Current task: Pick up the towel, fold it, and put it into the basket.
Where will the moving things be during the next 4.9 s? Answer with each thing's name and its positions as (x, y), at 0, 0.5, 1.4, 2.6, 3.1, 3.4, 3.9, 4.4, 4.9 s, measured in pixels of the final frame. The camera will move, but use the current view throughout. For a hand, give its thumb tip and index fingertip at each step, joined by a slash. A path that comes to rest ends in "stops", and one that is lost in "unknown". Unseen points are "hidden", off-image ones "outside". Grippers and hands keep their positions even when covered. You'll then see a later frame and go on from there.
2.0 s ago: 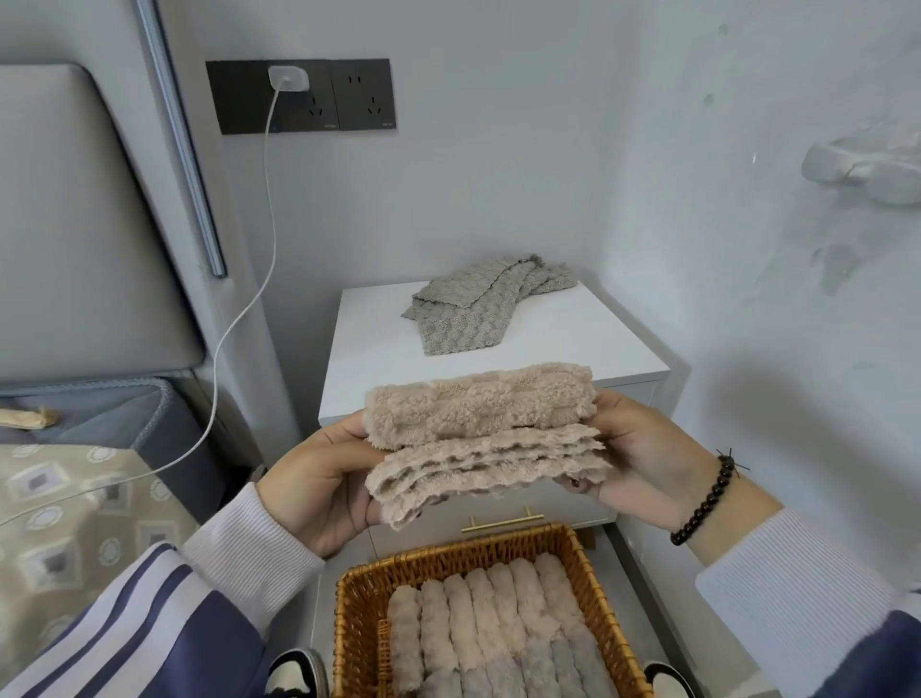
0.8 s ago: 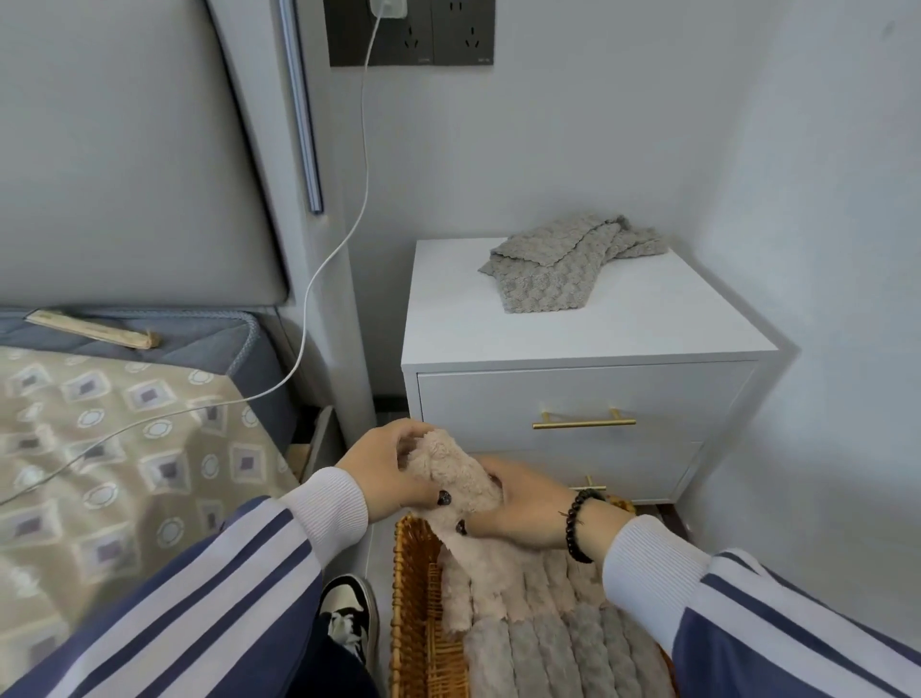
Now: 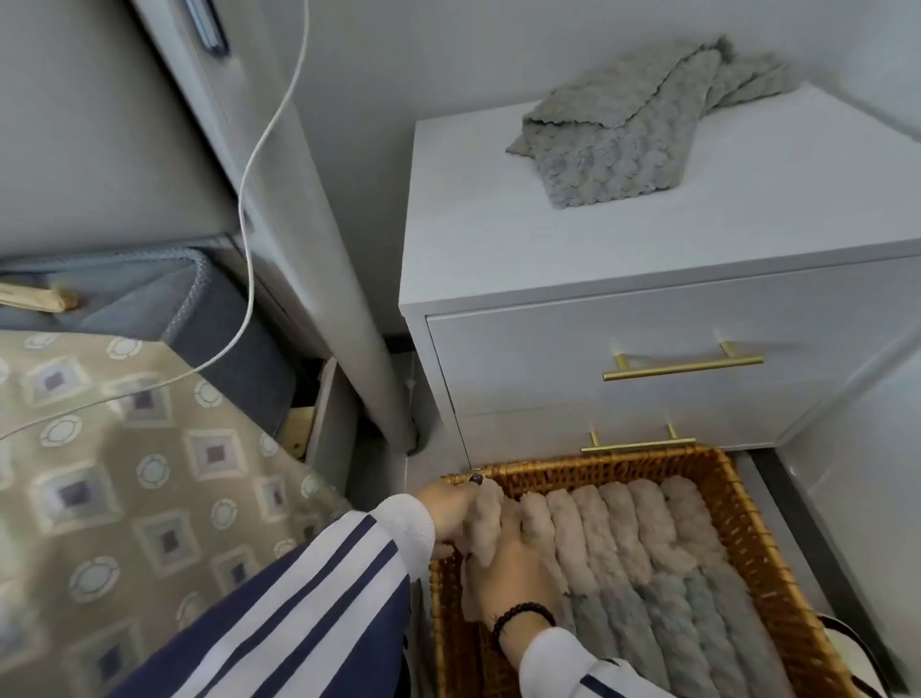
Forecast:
beige textured towel: (484, 533) (483, 512) (486, 581) (477, 553) (487, 570) stops
left hand: (478, 494)/(474, 506) (485, 518)/(475, 499) (485, 542)/(482, 532) (496, 531)/(495, 511) (481, 531)/(482, 537) unknown
right hand: (477, 537)/(490, 517) (454, 586)/(468, 529) (484, 594)/(487, 557) (484, 603)/(472, 565) (561, 546)/(540, 529) (675, 512)/(653, 514) (791, 430)/(759, 433) (752, 285)/(721, 285) (643, 205)/(650, 154)

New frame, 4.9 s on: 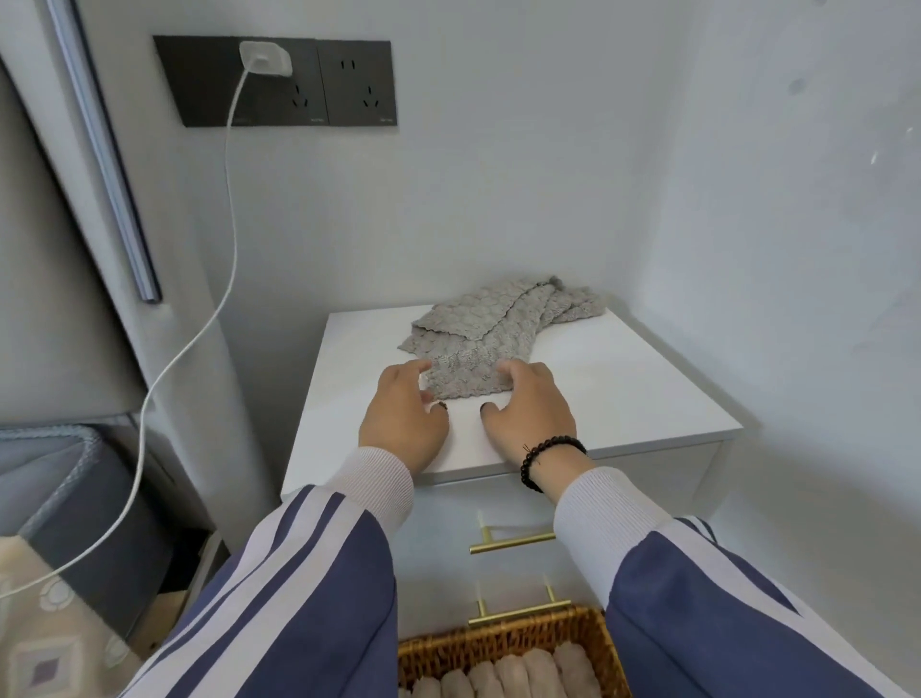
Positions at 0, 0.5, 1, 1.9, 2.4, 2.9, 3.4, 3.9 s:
grey textured towel: (476, 340) (475, 345) (475, 356) (544, 474) (549, 588) (525, 505) (484, 468) (477, 435)
left hand: (437, 401)/(431, 359) (428, 411)/(443, 394) (452, 421)/(441, 377) (422, 538)/(450, 534) (351, 510)/(355, 525) (393, 436)/(391, 457) (420, 427)/(427, 409) (424, 378)/(420, 372)
right hand: (490, 401)/(494, 362) (464, 412)/(477, 387) (514, 321)/(507, 347) (691, 372)/(675, 437) (743, 443)/(870, 496) (673, 410)/(672, 420) (535, 398)/(528, 389) (511, 347)/(515, 346)

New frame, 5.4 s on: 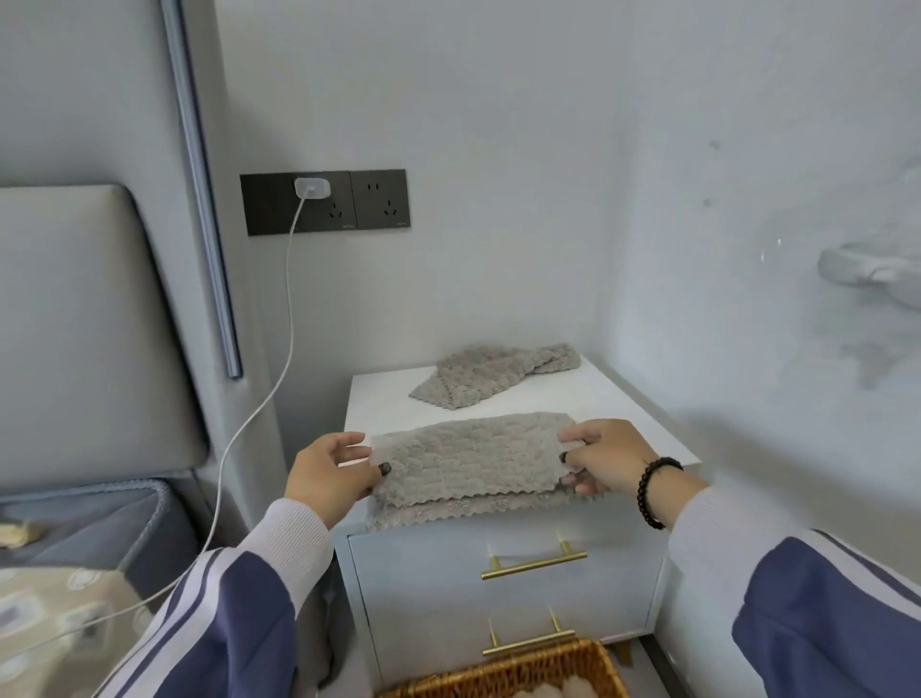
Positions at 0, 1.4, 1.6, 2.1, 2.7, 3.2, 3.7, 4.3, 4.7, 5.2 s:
grey textured towel: (472, 465) (476, 470) (477, 474) (481, 477) (494, 488) (530, 563) (504, 556) (484, 567) (507, 540) (513, 566)
left hand: (382, 471)/(366, 439) (444, 441)/(441, 411) (446, 450)/(440, 423) (413, 462)/(398, 428) (380, 493)/(388, 472) (400, 543)/(412, 527) (425, 534)/(420, 523) (431, 501)/(450, 511) (361, 481)/(371, 514) (424, 499)/(423, 534)
right hand: (568, 461)/(558, 442) (475, 452)/(478, 428) (503, 444)/(512, 419) (526, 446)/(554, 433) (581, 454)/(637, 424) (617, 490)/(651, 444) (568, 483)/(606, 490) (533, 485)/(556, 519) (634, 451)/(651, 486) (575, 458)/(595, 495)

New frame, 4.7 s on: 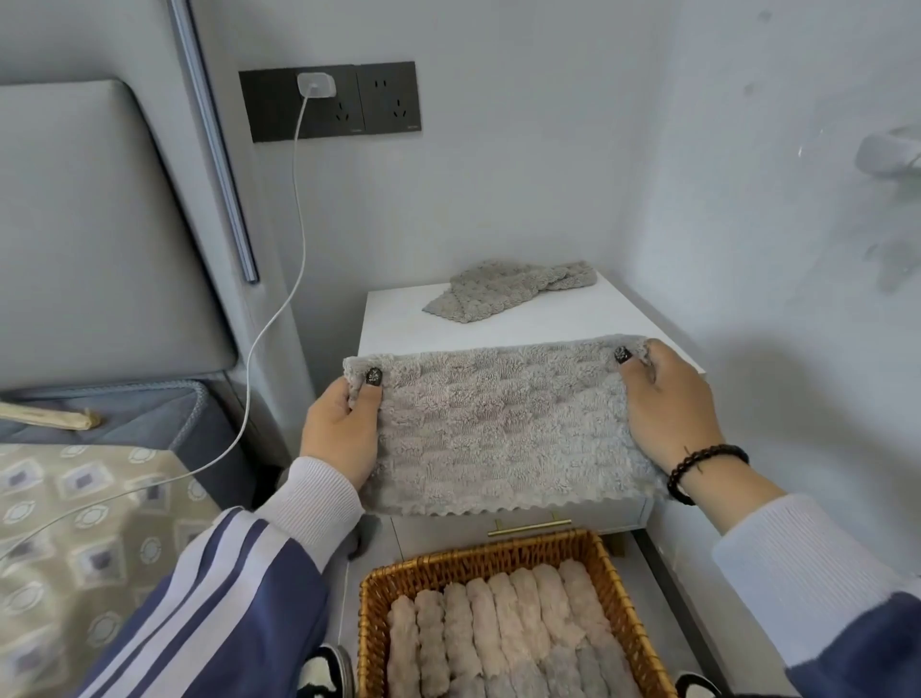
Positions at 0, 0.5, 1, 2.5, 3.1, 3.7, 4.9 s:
grey textured towel: (504, 429) (508, 449) (491, 475) (522, 478) (535, 454) (564, 452) (464, 641)
left hand: (371, 375)/(381, 404) (429, 392)/(429, 423) (470, 407)/(496, 424) (490, 450)/(497, 445) (496, 465)/(497, 430) (475, 469)/(509, 425) (428, 608)/(415, 599)
right hand: (631, 353)/(644, 383) (571, 356)/(588, 390) (484, 431)/(475, 394) (546, 421)/(548, 426) (569, 458)/(547, 441) (665, 450)/(588, 429) (469, 669)/(480, 634)

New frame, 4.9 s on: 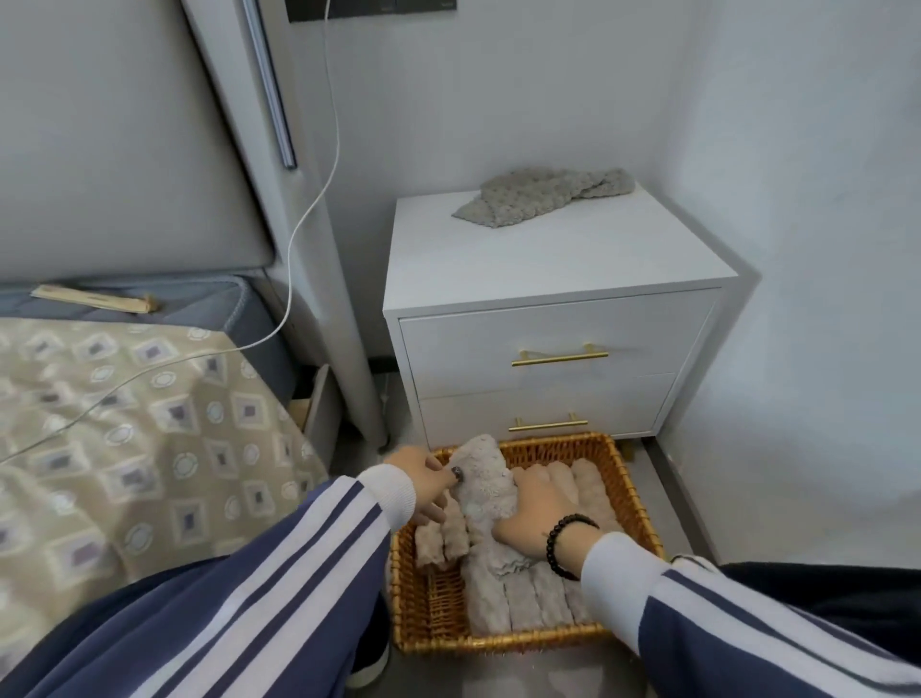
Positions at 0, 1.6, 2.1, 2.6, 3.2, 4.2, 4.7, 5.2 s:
grey textured towel: (485, 499) hidden (459, 549) (463, 555) (475, 555) (482, 600) hidden hidden
left hand: (454, 472)/(443, 468) (464, 565)/(452, 570) (467, 534)/(451, 541) (462, 523)/(442, 503) (456, 526)/(441, 500) (520, 418)/(509, 400) (513, 286)/(520, 271) (458, 246)/(464, 231)
right hand: (489, 519)/(499, 496) (459, 603)/(467, 592) (446, 604)/(451, 604) (447, 626)/(436, 588) (458, 619)/(454, 604) (572, 401)/(554, 396) (545, 270)/(534, 262) (473, 237)/(480, 226)

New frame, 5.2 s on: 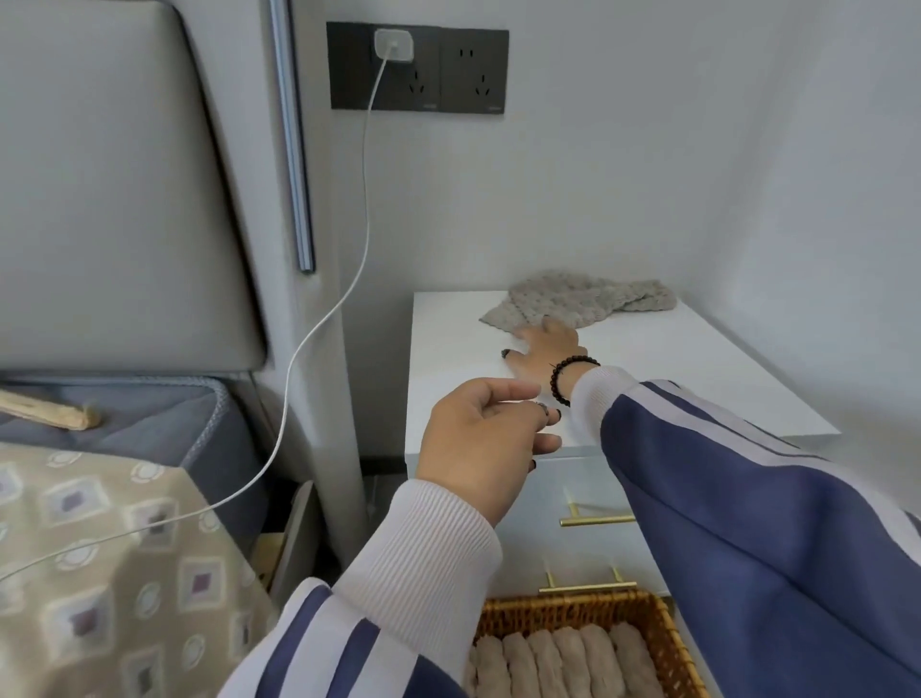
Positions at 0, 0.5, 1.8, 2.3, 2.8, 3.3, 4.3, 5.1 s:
grey textured towel: (568, 299) (566, 316) (689, 596) (641, 541) (595, 477) (567, 402) (553, 383) (561, 388)
left hand: (536, 402)/(543, 381) (568, 416)/(575, 395) (759, 528)/(701, 457) (583, 446)/(594, 432) (477, 379)/(479, 390) (480, 314)/(480, 330) (473, 384)/(480, 354) (477, 412)/(477, 365)
right hand: (510, 351)/(514, 334) (561, 353)/(548, 348) (719, 417)/(683, 446) (767, 432)/(743, 419) (754, 401)/(749, 401) (672, 311)/(660, 310) (648, 391)/(632, 357) (671, 415)/(653, 376)

